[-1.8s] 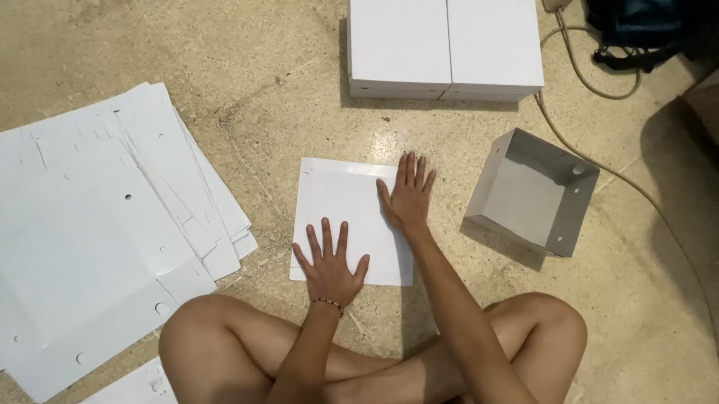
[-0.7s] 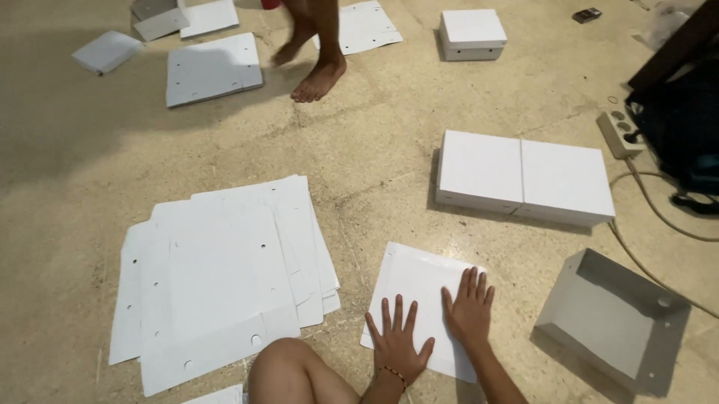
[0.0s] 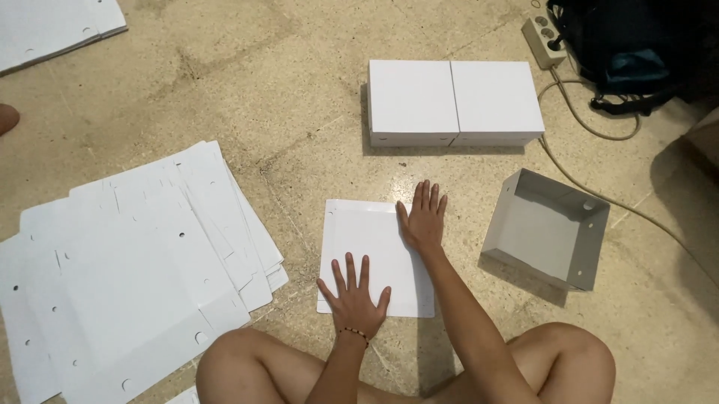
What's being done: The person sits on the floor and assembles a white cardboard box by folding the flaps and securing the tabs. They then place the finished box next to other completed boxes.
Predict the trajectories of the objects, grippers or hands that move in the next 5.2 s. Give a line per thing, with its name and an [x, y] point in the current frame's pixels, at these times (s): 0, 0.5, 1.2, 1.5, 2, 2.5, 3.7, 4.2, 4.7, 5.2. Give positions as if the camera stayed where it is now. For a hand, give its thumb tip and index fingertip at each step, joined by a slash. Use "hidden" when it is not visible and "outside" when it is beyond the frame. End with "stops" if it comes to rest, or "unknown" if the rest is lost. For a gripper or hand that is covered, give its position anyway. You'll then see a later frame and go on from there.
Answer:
white and gray cardboard box lid: [376, 258] [377, 260] [378, 258] [385, 257] [370, 262] [372, 251] [364, 248] [370, 239] [366, 257] [376, 254]
left hand: [388, 287]/[364, 256] [392, 291]/[393, 267] [407, 282]/[407, 257] [361, 244]/[350, 221] [387, 285]/[387, 247] [382, 286]/[366, 256] [376, 280]/[354, 251] [345, 201]/[327, 180] [379, 299]/[346, 281] [379, 295]/[354, 270]
right hand: [398, 203]/[422, 182] [399, 288]/[414, 263] [402, 286]/[416, 261] [403, 287]/[418, 262] [416, 298]/[417, 274] [403, 286]/[419, 261] [392, 286]/[407, 255] [393, 283]/[410, 253] [402, 285]/[413, 258] [410, 236]/[423, 226]

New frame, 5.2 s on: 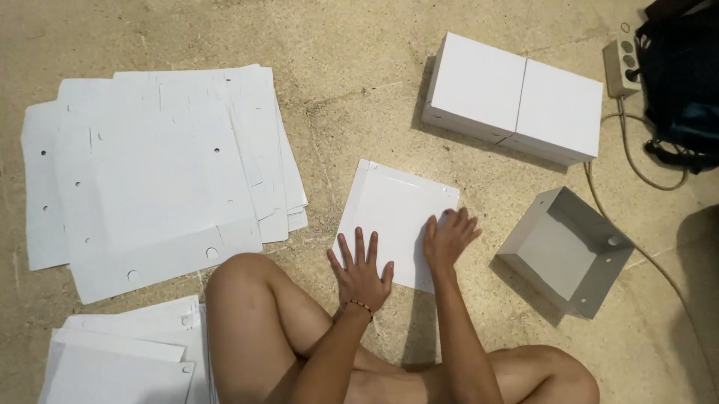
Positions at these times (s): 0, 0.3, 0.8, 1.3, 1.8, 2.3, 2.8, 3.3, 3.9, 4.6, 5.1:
white and gray cardboard box lid: [397, 226] [397, 226] [407, 246] [403, 286] [413, 304] [412, 250] [397, 240] [397, 237] [398, 243] [407, 274] [402, 275]
left hand: [393, 264]/[374, 234] [392, 264]/[374, 234] [397, 273]/[380, 241] [376, 281]/[355, 250] [366, 291]/[363, 268] [382, 283]/[382, 292] [360, 287]/[370, 280] [375, 303]/[366, 272] [377, 314]/[360, 275] [377, 301]/[374, 278] [382, 326]/[379, 291]
right hand: [432, 218]/[448, 213] [360, 199]/[365, 186] [433, 251]/[450, 232] [422, 294]/[466, 262] [440, 301]/[466, 283] [478, 289]/[458, 279] [430, 301]/[453, 285] [416, 301]/[415, 287] [410, 311]/[427, 290] [413, 308]/[416, 290] [417, 320]/[424, 294]

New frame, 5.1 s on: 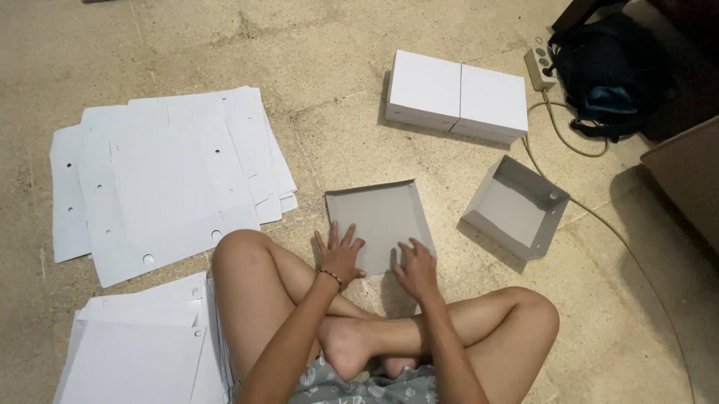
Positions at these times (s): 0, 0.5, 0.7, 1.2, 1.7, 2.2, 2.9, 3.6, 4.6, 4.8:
white and gray cardboard box lid: [379, 228] [383, 218] stops
left hand: [366, 273]/[362, 245] [353, 259]/[347, 253] [350, 253]/[343, 253] [361, 252]/[354, 248] [352, 248]/[336, 247] [355, 246]/[338, 253] [346, 235]/[331, 241] [360, 241]/[348, 243] [351, 238]/[334, 246] [355, 239]/[343, 236]
right hand: [395, 263]/[399, 243] [413, 266]/[414, 261] [412, 262]/[412, 260] [398, 262]/[402, 259] [394, 259]/[418, 262] [390, 258]/[411, 269] [398, 251]/[418, 261] [398, 253]/[410, 259] [401, 255]/[418, 263] [401, 254]/[417, 252]

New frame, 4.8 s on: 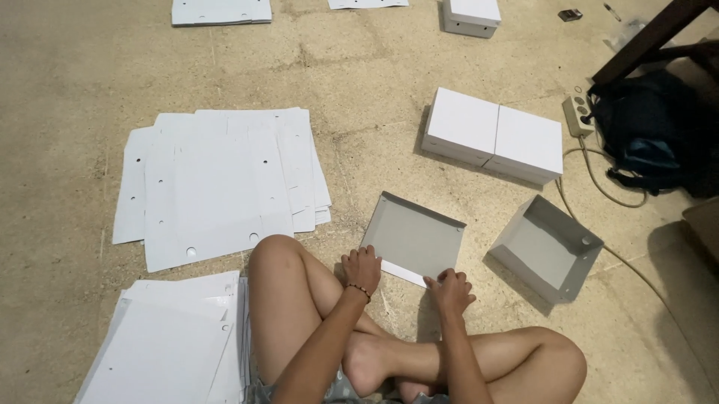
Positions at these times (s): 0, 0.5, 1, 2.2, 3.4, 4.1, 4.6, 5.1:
white and gray cardboard box lid: [412, 240] [415, 236] [422, 234] [425, 227] [410, 229] [408, 244] [410, 245] [417, 245]
left hand: [382, 258]/[370, 255] [391, 262]/[393, 250] [401, 287]/[395, 263] [384, 263]/[383, 255] [380, 279]/[388, 270] [377, 275]/[380, 271] [378, 277]/[368, 272] [382, 274]/[371, 273]
right hand: [425, 279]/[441, 279] [411, 288]/[416, 279] [454, 276]/[460, 264] [457, 282]/[464, 273] [455, 265]/[462, 271] [458, 274]/[463, 272] [459, 271]/[462, 276] [462, 267]/[465, 278]

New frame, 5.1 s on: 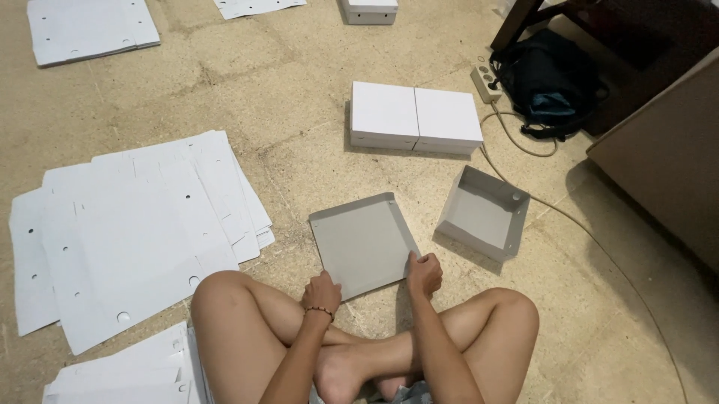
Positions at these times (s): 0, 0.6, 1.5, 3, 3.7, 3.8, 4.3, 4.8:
left hand: [338, 283]/[327, 285] [351, 274]/[337, 275] [329, 283]/[331, 277] [344, 272]/[335, 270] [333, 274]/[316, 269] [334, 275]/[316, 270] [351, 279]/[332, 271] [338, 278]/[319, 265]
right hand: [413, 255]/[418, 264] [397, 268]/[407, 262] [392, 281]/[393, 278] [382, 269]/[393, 273] [381, 277]/[406, 277] [381, 277]/[405, 278] [373, 283]/[394, 279] [390, 277]/[409, 275]

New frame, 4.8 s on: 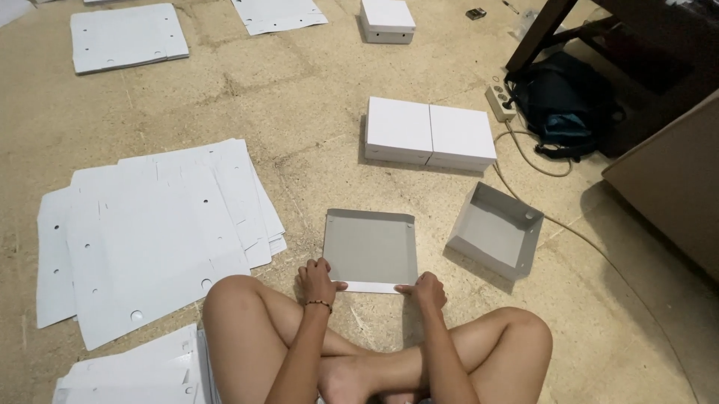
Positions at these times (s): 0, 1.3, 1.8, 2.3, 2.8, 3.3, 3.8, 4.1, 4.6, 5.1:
white and gray cardboard box lid: [370, 250] [383, 257] [368, 253] [370, 252] [365, 256] [365, 256] [369, 258] [370, 259] [371, 254] [374, 252]
left hand: [346, 286]/[327, 273] [360, 275]/[353, 265] [380, 310]/[363, 287] [353, 307]/[361, 285] [329, 279]/[326, 276] [313, 275]/[305, 271] [326, 276]/[317, 277] [318, 275]/[316, 279] [325, 277]/[316, 268] [341, 298]/[338, 284]
right hand: [398, 288]/[417, 286] [395, 283]/[405, 280] [387, 299]/[391, 291] [422, 271]/[432, 263] [406, 278]/[413, 281] [403, 280]/[414, 285] [407, 291]/[410, 302] [410, 291]/[413, 300] [411, 289]/[420, 284] [419, 277]/[423, 279]

